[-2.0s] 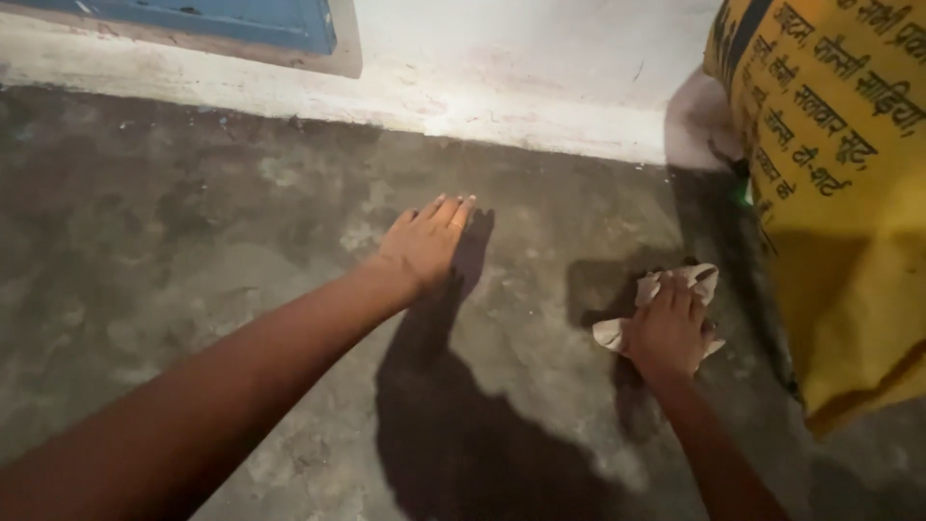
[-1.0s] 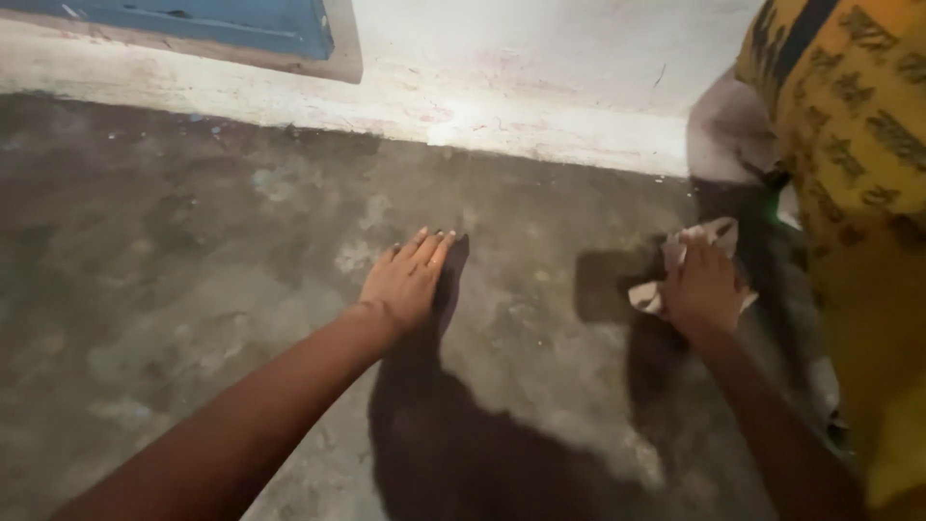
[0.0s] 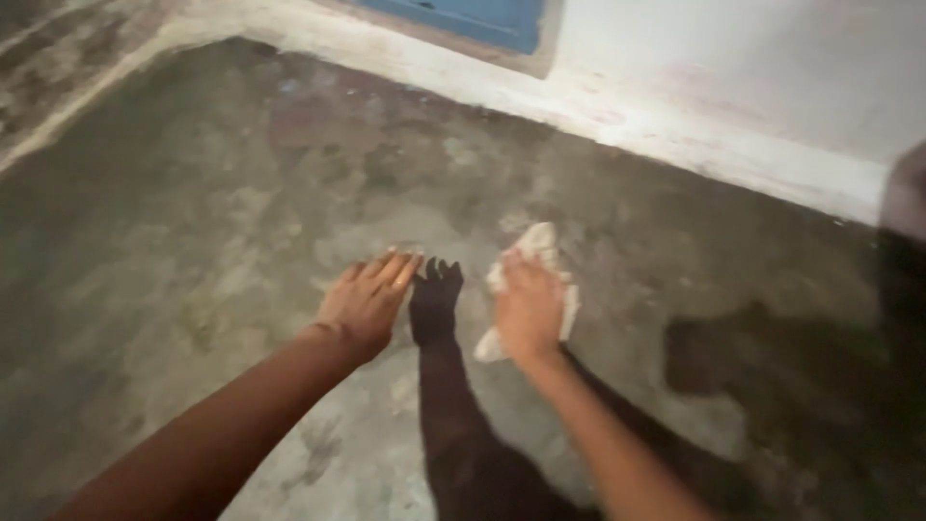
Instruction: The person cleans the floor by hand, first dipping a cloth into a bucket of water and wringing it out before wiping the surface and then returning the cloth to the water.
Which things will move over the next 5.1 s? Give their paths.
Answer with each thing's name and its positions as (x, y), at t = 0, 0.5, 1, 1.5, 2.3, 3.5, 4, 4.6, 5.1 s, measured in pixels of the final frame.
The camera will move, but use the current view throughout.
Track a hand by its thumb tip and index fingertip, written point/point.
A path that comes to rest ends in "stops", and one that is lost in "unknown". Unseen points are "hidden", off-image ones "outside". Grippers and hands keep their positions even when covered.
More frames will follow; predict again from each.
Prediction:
beige cleaning cloth: (530, 287) (509, 300) (638, 289) (348, 393) (562, 328) (553, 322) (257, 448) (420, 327) (242, 419)
left hand: (380, 306)/(415, 253) (342, 334)/(374, 278) (393, 333)/(428, 282) (282, 404)/(302, 340) (307, 392)/(329, 337) (284, 392)/(303, 329) (141, 486)/(161, 417) (150, 499)/(151, 435) outside/(105, 465)
right hand: (500, 289)/(507, 252) (500, 318)/(491, 280) (601, 287)/(623, 257) (330, 408)/(311, 369) (530, 335)/(548, 300) (523, 327)/(534, 292) (236, 477)/(232, 444) (408, 345)/(400, 308) (209, 438)/(208, 399)

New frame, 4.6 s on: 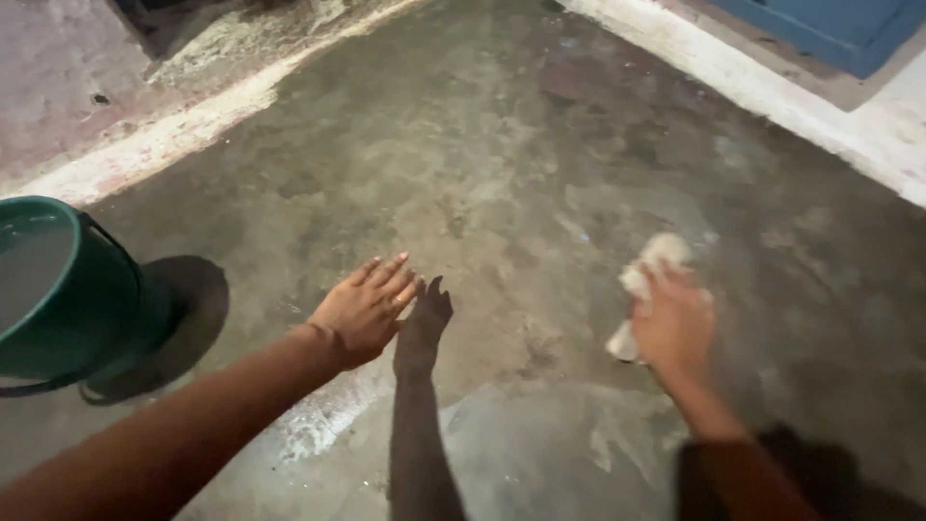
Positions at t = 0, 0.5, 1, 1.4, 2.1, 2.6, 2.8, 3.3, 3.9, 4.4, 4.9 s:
beige cleaning cloth: (657, 289) (477, 298) (372, 369) (577, 311) (279, 415) (463, 319) (545, 319) (281, 375) (424, 321) (382, 292) (236, 416)
left hand: (402, 324)/(416, 276) (361, 335)/(374, 285) (322, 377)/(329, 320) (313, 358)/(326, 312) (245, 383)/(250, 322) (254, 364)/(269, 313) (259, 361)/(272, 309) (201, 394)/(215, 339) (225, 380)/(234, 331) (210, 394)/(220, 341) (184, 408)/(195, 354)
right hand: (637, 301)/(643, 265) (448, 301)/(457, 269) (364, 381)/(360, 362) (555, 320)/(558, 287) (242, 425)/(235, 396) (453, 322)/(436, 295) (522, 324)/(526, 291) (240, 400)/(250, 351) (418, 326)/(403, 300) (358, 300)/(357, 267) (220, 422)/(214, 396)

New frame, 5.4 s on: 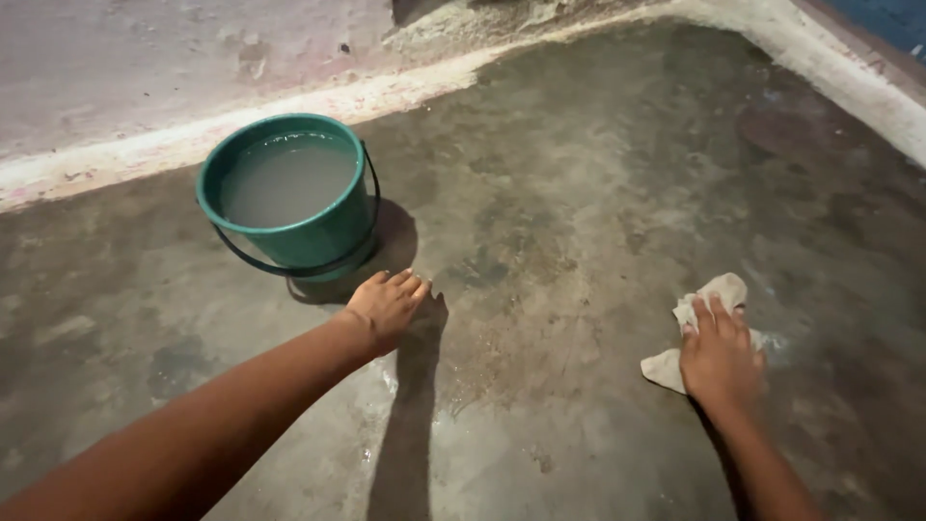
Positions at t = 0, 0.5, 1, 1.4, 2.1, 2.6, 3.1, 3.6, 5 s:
beige cleaning cloth: (705, 330) (468, 330) (563, 336) (748, 376) (461, 356) (662, 344) (616, 272) (388, 194) (242, 153)
left hand: (407, 324)/(427, 279) (412, 333)/(440, 289) (426, 329)/(449, 296) (422, 326)/(448, 293) (412, 336)/(435, 298) (417, 314)/(446, 279) (433, 283)/(464, 192) (280, 175)/(270, 122) (226, 74)/(233, 80)
right hand: (688, 331)/(702, 299) (450, 327)/(452, 299) (560, 333)/(556, 321) (719, 366)/(742, 339) (448, 368)/(445, 338) (661, 344)/(654, 315) (620, 233)/(582, 255) (377, 117)/(354, 182) (294, 132)/(283, 108)

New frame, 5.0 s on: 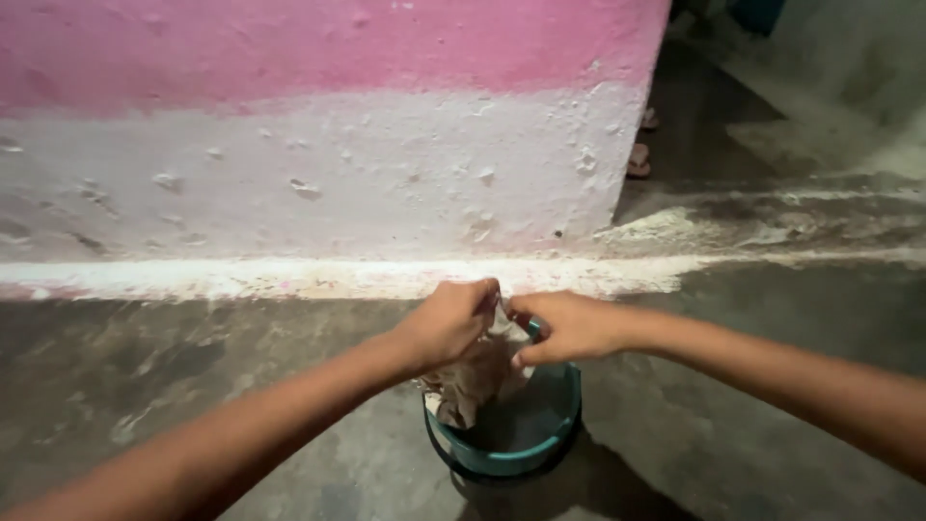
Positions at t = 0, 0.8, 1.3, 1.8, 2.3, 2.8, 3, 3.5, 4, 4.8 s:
beige cleaning cloth: (475, 369) (509, 386) (507, 338) (478, 368) (494, 371) (479, 323) (473, 346) (494, 387) (483, 351) (505, 372)
left hand: (488, 309)/(489, 309) (489, 393)/(490, 385) (474, 275)/(482, 292) (480, 321)/(477, 317) (473, 358)/(478, 357) (476, 279)/(466, 279) (475, 311)/(468, 309) (475, 382)/(485, 379) (506, 291)/(505, 305) (493, 360)/(495, 340)
right hand: (523, 363)/(514, 326) (521, 380)/(505, 363) (515, 309)/(516, 298) (520, 394)/(513, 373) (513, 353)/(507, 345) (505, 305)/(504, 260) (511, 353)/(510, 330) (524, 391)/(519, 387) (527, 308)/(524, 290) (524, 373)/(518, 358)

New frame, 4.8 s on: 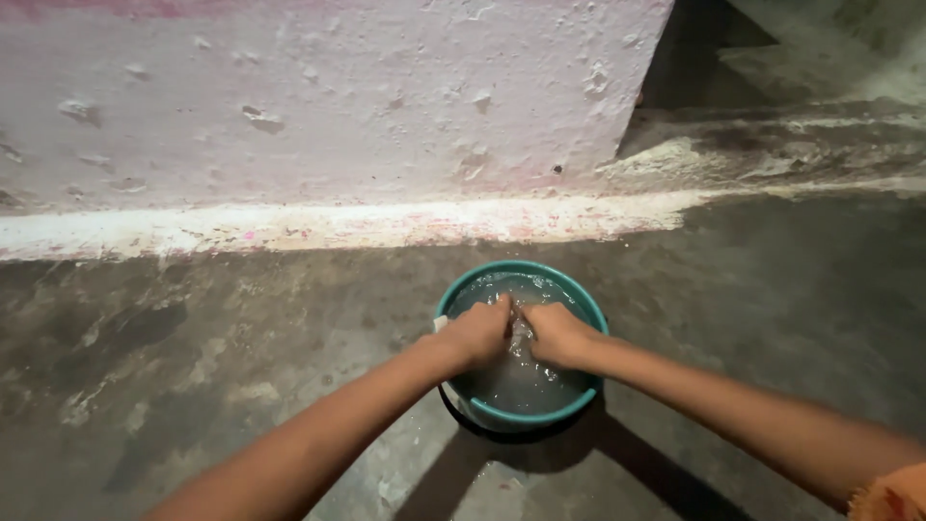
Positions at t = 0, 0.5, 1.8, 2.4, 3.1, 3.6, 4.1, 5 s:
beige cleaning cloth: (515, 342) (520, 301) (521, 324) (512, 302) (516, 316) (532, 271) (507, 326) (513, 355)
left hand: (503, 331)/(500, 307) (522, 260)/(504, 266) (526, 326)/(506, 286) (517, 251)/(530, 277) (507, 347)/(513, 291) (519, 328)/(528, 302) (496, 297)/(495, 270) (492, 336)/(492, 321)
right hand: (536, 341)/(526, 325) (529, 277)/(519, 258) (543, 315)/(538, 307) (511, 341)/(492, 254) (537, 284)/(509, 288) (582, 190)/(558, 191) (567, 346)/(544, 312) (524, 357)/(513, 332)

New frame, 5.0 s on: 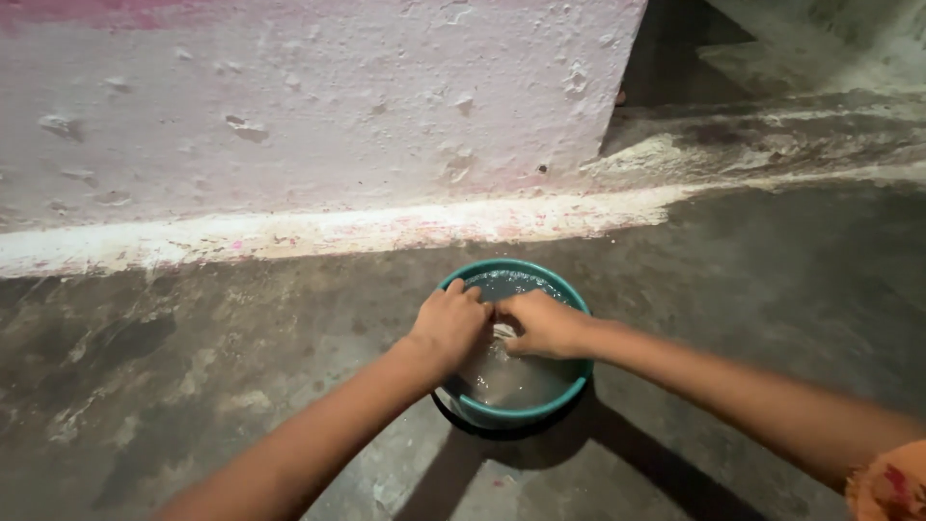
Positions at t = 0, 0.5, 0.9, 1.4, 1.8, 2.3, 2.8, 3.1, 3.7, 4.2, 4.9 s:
beige cleaning cloth: (501, 347) (505, 315) (496, 331) (497, 320) (506, 287) (510, 272) (499, 291) (495, 283) (501, 282) (506, 318) (519, 311)
left hand: (480, 330)/(479, 315) (503, 302)/(489, 231) (482, 313)/(469, 245) (502, 371)/(499, 284) (541, 327)/(530, 283) (486, 271)/(491, 267) (479, 265)/(482, 226) (475, 275)/(491, 262) (515, 334)/(473, 224) (478, 299)/(500, 266) (488, 295)/(509, 275)
right hand: (510, 349)/(500, 325) (520, 300)/(496, 258) (496, 332)/(483, 310) (516, 318)/(493, 299) (522, 231)/(497, 220) (573, 277)/(558, 234) (495, 325)/(479, 290) (490, 318)/(483, 305) (510, 300)/(497, 291) (503, 321)/(495, 315) (492, 328)/(494, 320)

